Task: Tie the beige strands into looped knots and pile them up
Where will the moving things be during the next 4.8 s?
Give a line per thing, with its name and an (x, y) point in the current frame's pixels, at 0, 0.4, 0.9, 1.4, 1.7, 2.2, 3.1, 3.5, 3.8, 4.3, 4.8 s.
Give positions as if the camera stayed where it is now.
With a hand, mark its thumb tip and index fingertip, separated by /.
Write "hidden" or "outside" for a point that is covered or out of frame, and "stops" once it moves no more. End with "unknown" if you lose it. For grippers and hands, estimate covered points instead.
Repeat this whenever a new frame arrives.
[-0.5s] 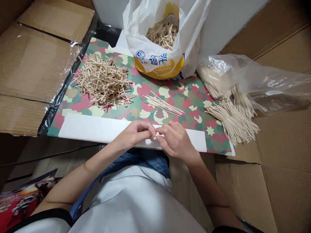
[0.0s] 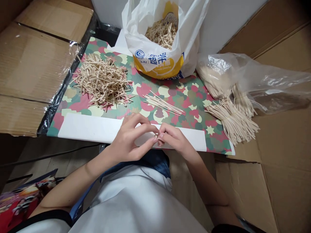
left hand: (155, 138)/(158, 133) (153, 139)/(156, 136) (154, 135)/(153, 137) (156, 132)/(151, 137) (156, 131)/(151, 135) (156, 134)/(155, 135) (155, 135)/(155, 136) (156, 137)/(156, 138) (155, 133)/(154, 137) (153, 135)/(153, 137) (153, 140)/(153, 142)
right hand: (158, 135)/(161, 139) (157, 136)/(160, 141) (166, 129)/(163, 129) (161, 138)/(165, 147) (162, 137)/(166, 147) (162, 136)/(161, 135) (157, 136)/(157, 142) (157, 138)/(158, 145) (158, 138)/(157, 146) (159, 138)/(163, 146) (162, 137)/(163, 146)

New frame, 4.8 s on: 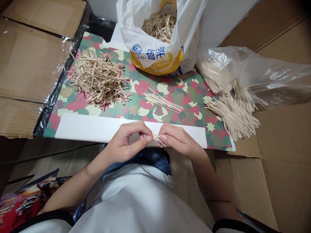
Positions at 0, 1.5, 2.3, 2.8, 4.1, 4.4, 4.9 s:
beige strand: (157, 138) (161, 134) (143, 131) (146, 131) (141, 128) (141, 131) (142, 131)
left hand: (152, 139)/(153, 141) (142, 138)/(139, 143) (134, 131)/(136, 134) (142, 129)/(139, 135) (140, 127)/(142, 130) (140, 128)/(143, 130) (142, 131)/(142, 132)
right hand: (162, 136)/(163, 145) (182, 134)/(185, 144) (151, 135)/(154, 138) (149, 133)/(152, 134) (143, 130)/(141, 136) (140, 135)/(139, 137) (141, 136)/(138, 137)

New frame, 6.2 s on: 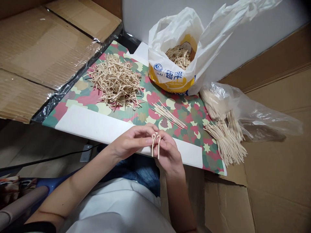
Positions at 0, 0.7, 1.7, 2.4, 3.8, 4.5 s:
beige strand: (156, 140) (156, 144) (155, 145) (159, 146) (159, 143) (159, 144)
left hand: (155, 141)/(155, 143) (156, 142)/(153, 144) (151, 142)/(152, 145) (160, 143)/(158, 146) (157, 142)/(158, 143) (161, 143)/(159, 147)
right hand: (159, 141)/(157, 144) (158, 141)/(157, 146) (156, 147)/(161, 151) (159, 147)/(164, 152) (160, 143)/(163, 148) (160, 144)/(161, 144)

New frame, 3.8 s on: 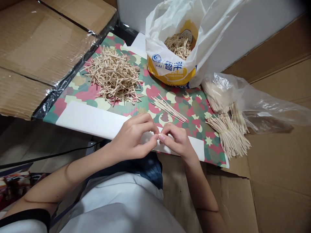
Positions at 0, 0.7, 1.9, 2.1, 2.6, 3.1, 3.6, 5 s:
left hand: (157, 135)/(158, 136) (161, 136)/(159, 141) (157, 137)/(156, 130) (156, 136)/(156, 135) (154, 137)/(155, 132) (155, 137)/(156, 135) (154, 138)/(155, 140) (154, 135)/(150, 136)
right hand: (160, 136)/(163, 141) (160, 138)/(161, 137) (162, 137)/(164, 142) (161, 136)/(163, 142) (160, 135)/(161, 142) (159, 137)/(162, 143) (158, 139)/(161, 143) (162, 130)/(156, 142)

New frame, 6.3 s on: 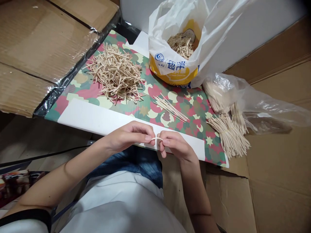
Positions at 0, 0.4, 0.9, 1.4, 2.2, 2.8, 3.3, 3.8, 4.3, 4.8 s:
left hand: (153, 140)/(151, 145) (159, 136)/(161, 139) (158, 133)/(159, 136) (156, 134)/(154, 137) (157, 139)/(157, 145) (161, 142)/(158, 142) (154, 142)/(150, 146) (156, 144)/(155, 145) (158, 136)/(156, 131) (156, 141)/(161, 138)
right hand: (162, 141)/(162, 150) (156, 142)/(157, 151) (155, 138)/(152, 144) (157, 142)/(153, 150) (160, 137)/(157, 142) (162, 144)/(162, 151) (158, 144)/(162, 151) (156, 142)/(160, 143) (159, 137)/(164, 141) (160, 139)/(164, 144)

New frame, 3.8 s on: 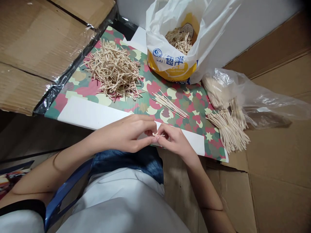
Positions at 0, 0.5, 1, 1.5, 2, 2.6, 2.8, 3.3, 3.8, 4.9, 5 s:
beige strand: (157, 135) (158, 131) (160, 134) (158, 132) (159, 137) (163, 134) (161, 133) (161, 134) (159, 133) (154, 156) (152, 153)
left hand: (155, 139)/(154, 141) (157, 131)/(155, 126) (156, 136)/(160, 133) (158, 131)/(157, 135) (161, 136)/(158, 141) (155, 135)/(159, 133) (153, 136)/(158, 135) (158, 133)/(159, 136) (156, 133)/(157, 134) (148, 157)/(148, 159) (146, 156)/(146, 159)
right hand: (155, 137)/(159, 139) (159, 132)/(163, 137) (159, 134)/(163, 139) (158, 132)/(162, 131) (162, 136)/(164, 141) (162, 132)/(164, 137) (161, 132)/(163, 137) (162, 132)/(164, 137) (158, 133)/(161, 138) (154, 154)/(154, 159) (152, 151)/(153, 156)

